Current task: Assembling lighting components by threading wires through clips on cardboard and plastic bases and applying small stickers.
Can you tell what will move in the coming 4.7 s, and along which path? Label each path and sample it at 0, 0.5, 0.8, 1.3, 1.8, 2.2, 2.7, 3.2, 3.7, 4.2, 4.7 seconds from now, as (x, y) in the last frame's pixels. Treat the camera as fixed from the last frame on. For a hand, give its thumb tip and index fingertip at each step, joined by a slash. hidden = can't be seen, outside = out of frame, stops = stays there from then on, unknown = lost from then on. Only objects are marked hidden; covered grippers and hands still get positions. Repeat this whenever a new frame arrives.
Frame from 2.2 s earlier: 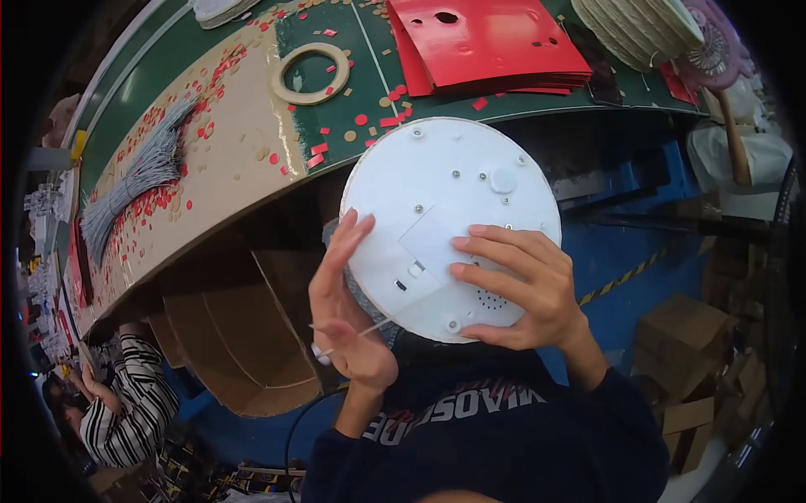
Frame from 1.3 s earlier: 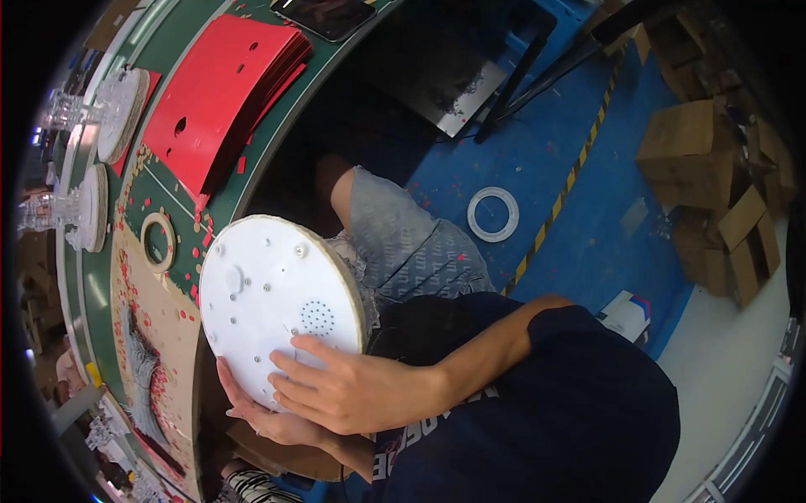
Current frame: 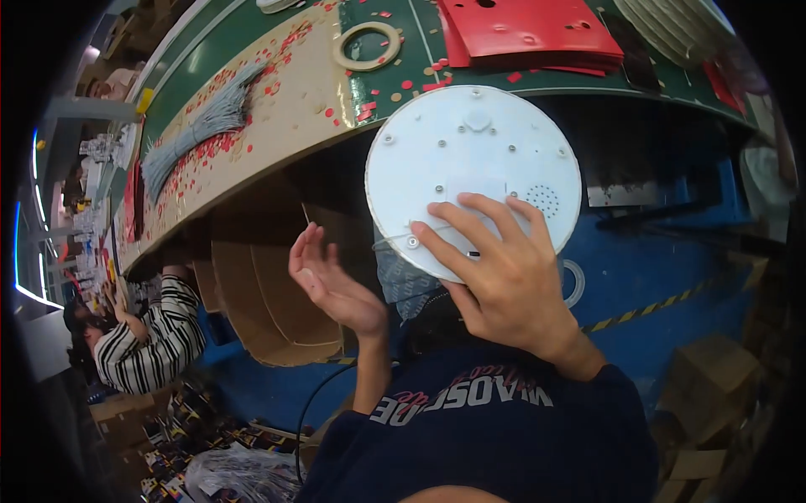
lamp with round white base: (471, 180) (471, 181) (471, 182) (476, 166) (394, 214) (424, 174) hidden hidden hidden hidden (387, 211)
black power cord with plug: (685, 238) (685, 238) (685, 238) (685, 238) (685, 238) (685, 238) (590, 164) (598, 146) (524, 131) (557, 161) (699, 169)
left hand: (307, 265)/(312, 228) (398, 223)/(359, 156) (393, 237)/(355, 166) (443, 218)/(441, 142) (409, 220)/(365, 163) (433, 142)/(400, 111) (439, 69)/(407, 36) (432, 74)/(400, 39) (432, 45)/(401, 9) (406, 81)/(376, 46) (379, 220)/(344, 172)
right hand: (455, 279)/(419, 230) (457, 281)/(420, 233) (449, 288)/(416, 238) (404, 289)/(407, 256) (563, 184)/(564, 185) (536, 162)/(537, 167) (515, 181)/(519, 175) (492, 105)/(486, 115) (469, 23)/(462, 27) (460, 60)/(455, 63) (546, 89)/(539, 83)

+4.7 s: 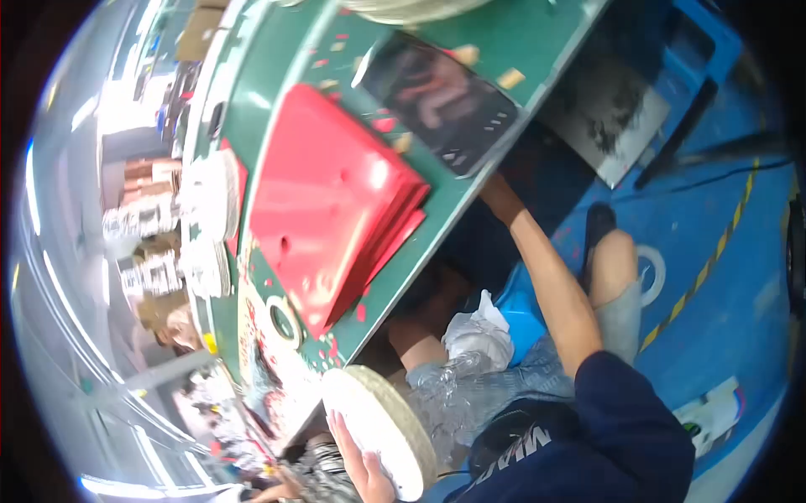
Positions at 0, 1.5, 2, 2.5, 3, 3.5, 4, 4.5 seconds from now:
lamp with round white base: (380, 430) (374, 431) (385, 422) (392, 412) (410, 408) (401, 422) (375, 434) hidden
red and brown punched cardboard sheet: (325, 201) (325, 201) (325, 201) (325, 201) (339, 217) (279, 110) (405, 435) (397, 428)
white tape backing strip: hidden hidden (403, 460) (409, 462) (420, 448) (424, 453) hidden hidden
left hand: (371, 449)/(341, 418) (380, 442)/(351, 423) (409, 455)/(401, 464) (400, 460)/(392, 458) (397, 468)/(388, 464) (413, 465)/(397, 458) (397, 470)/(400, 454) (405, 472)/(382, 435)
right hand: (462, 163)/(454, 157) (422, 470)/(385, 459) (416, 461)/(395, 460) (412, 467)/(389, 461) (396, 250)/(348, 219) unknown

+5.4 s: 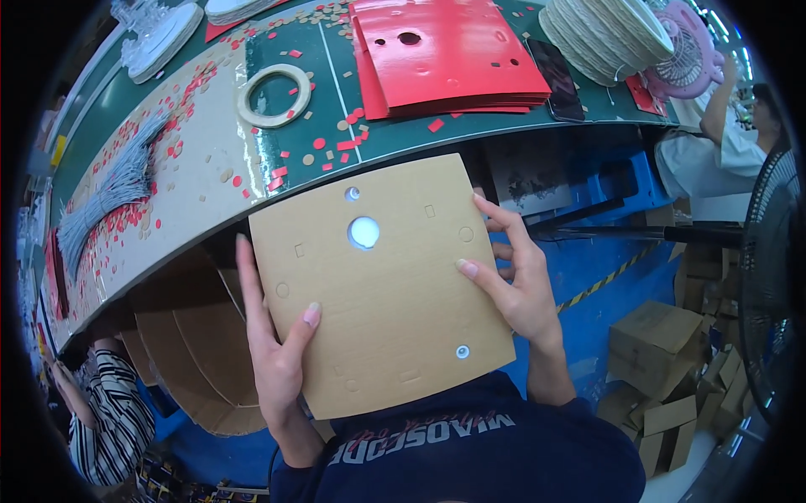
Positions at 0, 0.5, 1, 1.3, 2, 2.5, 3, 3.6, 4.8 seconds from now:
red and brown punched cardboard sheet: (380, 287) (389, 286) (376, 278) (391, 276) (385, 278) (391, 266) (368, 269) (353, 272) (342, 275)
left hand: (315, 310)/(252, 238) (341, 297)/(295, 218) (329, 291)/(291, 223) (348, 290)/(318, 224) (380, 385)/(365, 319) (369, 368)/(346, 302) (449, 372)/(455, 296) (465, 361)/(457, 300) (450, 354)/(443, 307)
right hand: (464, 264)/(474, 200) (476, 264)/(490, 198) (477, 273)/(485, 197) (447, 318)/(419, 258) (461, 303)/(451, 251) (484, 338)/(467, 292) (446, 243)/(446, 227) (163, 132)/(158, 126) (164, 122)/(165, 117)

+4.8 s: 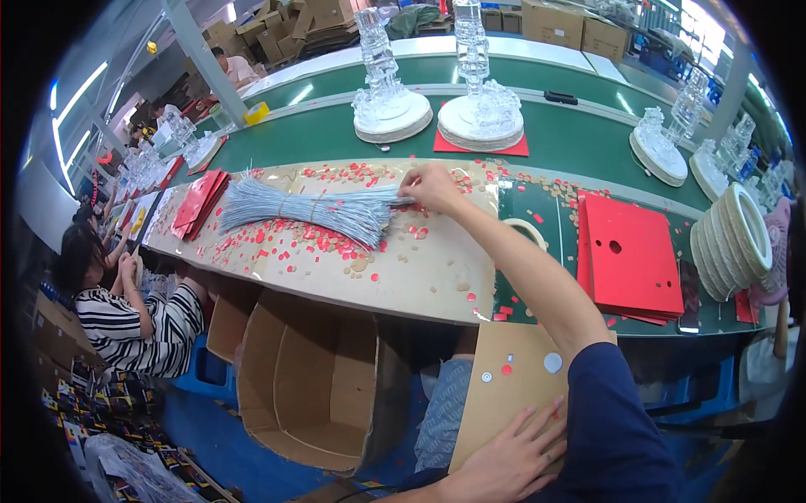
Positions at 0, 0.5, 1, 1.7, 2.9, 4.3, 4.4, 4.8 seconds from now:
red and brown punched cardboard sheet: (523, 396) (536, 390) (541, 396) (537, 401) (537, 403) (544, 405) (544, 406) (550, 403)
thin silver wire tie: (384, 201) (656, 249) (671, 315) (672, 423) (676, 422) (587, 441) (581, 444) (622, 427)
left hand: (557, 473)/(569, 441) (545, 480)/(577, 429) (524, 481)/(568, 441) (522, 488)/(568, 450) (530, 489)/(566, 453) (500, 453)/(493, 446) (498, 454)/(492, 449) (509, 448)/(504, 382)
right hand: (403, 192)/(404, 187) (758, 263)/(758, 246) unknown

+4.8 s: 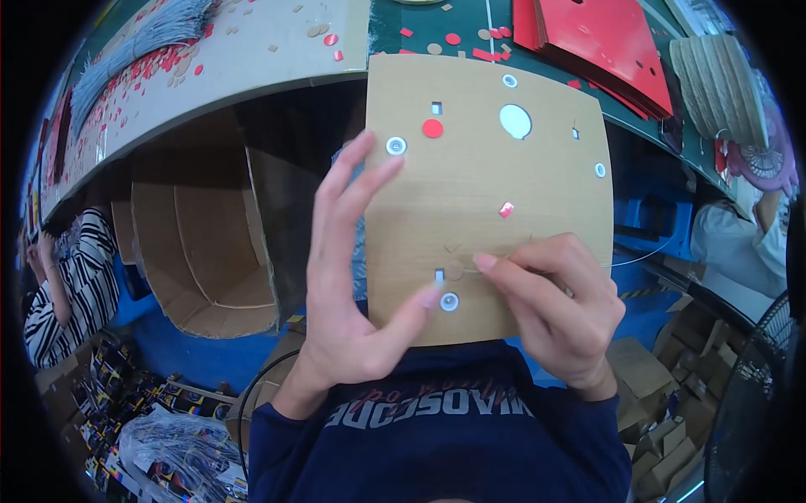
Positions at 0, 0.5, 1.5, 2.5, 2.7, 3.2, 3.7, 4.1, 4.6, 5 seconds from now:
red and brown punched cardboard sheet: (491, 204) (464, 200) (477, 186) (476, 180) (478, 177) (480, 182) (490, 194) (498, 193) (503, 197) (481, 204)
thin silver wire tie: (620, 264) (613, 271) (622, 245) (630, 250) (633, 243) (631, 249) (618, 249) (599, 254) (586, 270) (562, 288)
left hand: (430, 286)/(392, 166) (411, 278)/(358, 143) (431, 277)/(408, 144) (412, 272)/(395, 136) (413, 269)/(395, 134) (403, 283)/(380, 139) (408, 293)/(373, 147) (415, 263)/(425, 240) (423, 275)/(401, 281) (392, 247)/(392, 251)
right hand: (503, 285)/(484, 260) (502, 298)/(469, 272) (531, 308)/(484, 266) (523, 300)/(469, 264) (529, 298)/(481, 256) (524, 304)/(483, 256) (519, 308)/(495, 264) (496, 307)/(480, 268) (457, 350)/(454, 283) (439, 356)/(425, 294)

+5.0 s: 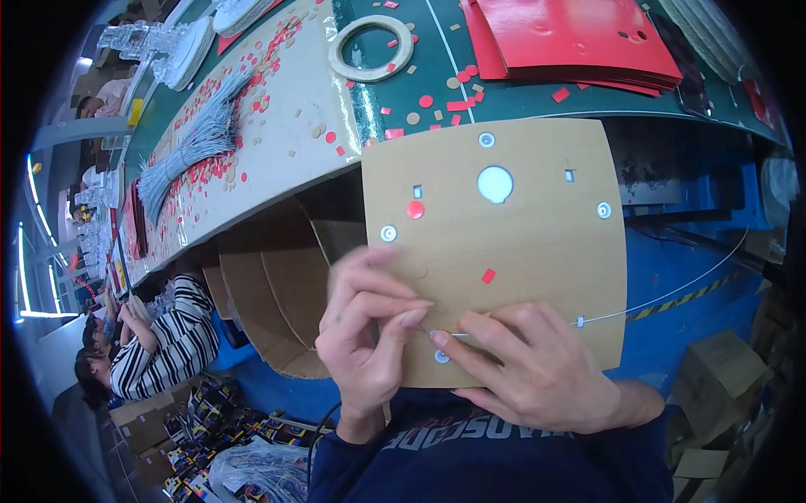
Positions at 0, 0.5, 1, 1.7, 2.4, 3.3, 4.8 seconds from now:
red and brown punched cardboard sheet: (495, 251) (485, 266) (498, 252) (493, 278) (487, 275) (487, 278) (493, 283)
thin silver wire tie: (582, 322) (552, 336) (608, 304) (594, 350) (585, 351) (588, 351) (567, 356)
left hand: (412, 306)/(411, 309) (382, 274)/(354, 210) (538, 340)/(542, 250) (519, 337)/(549, 263) (519, 341)/(542, 252) (523, 340)/(543, 252) unknown
right hand: (471, 391)/(444, 341) (682, 419)/(688, 361) (774, 225)/(771, 179) (615, 244)/(587, 224) (626, 278)/(584, 221) (613, 274)/(579, 231) (587, 253)/(572, 222)

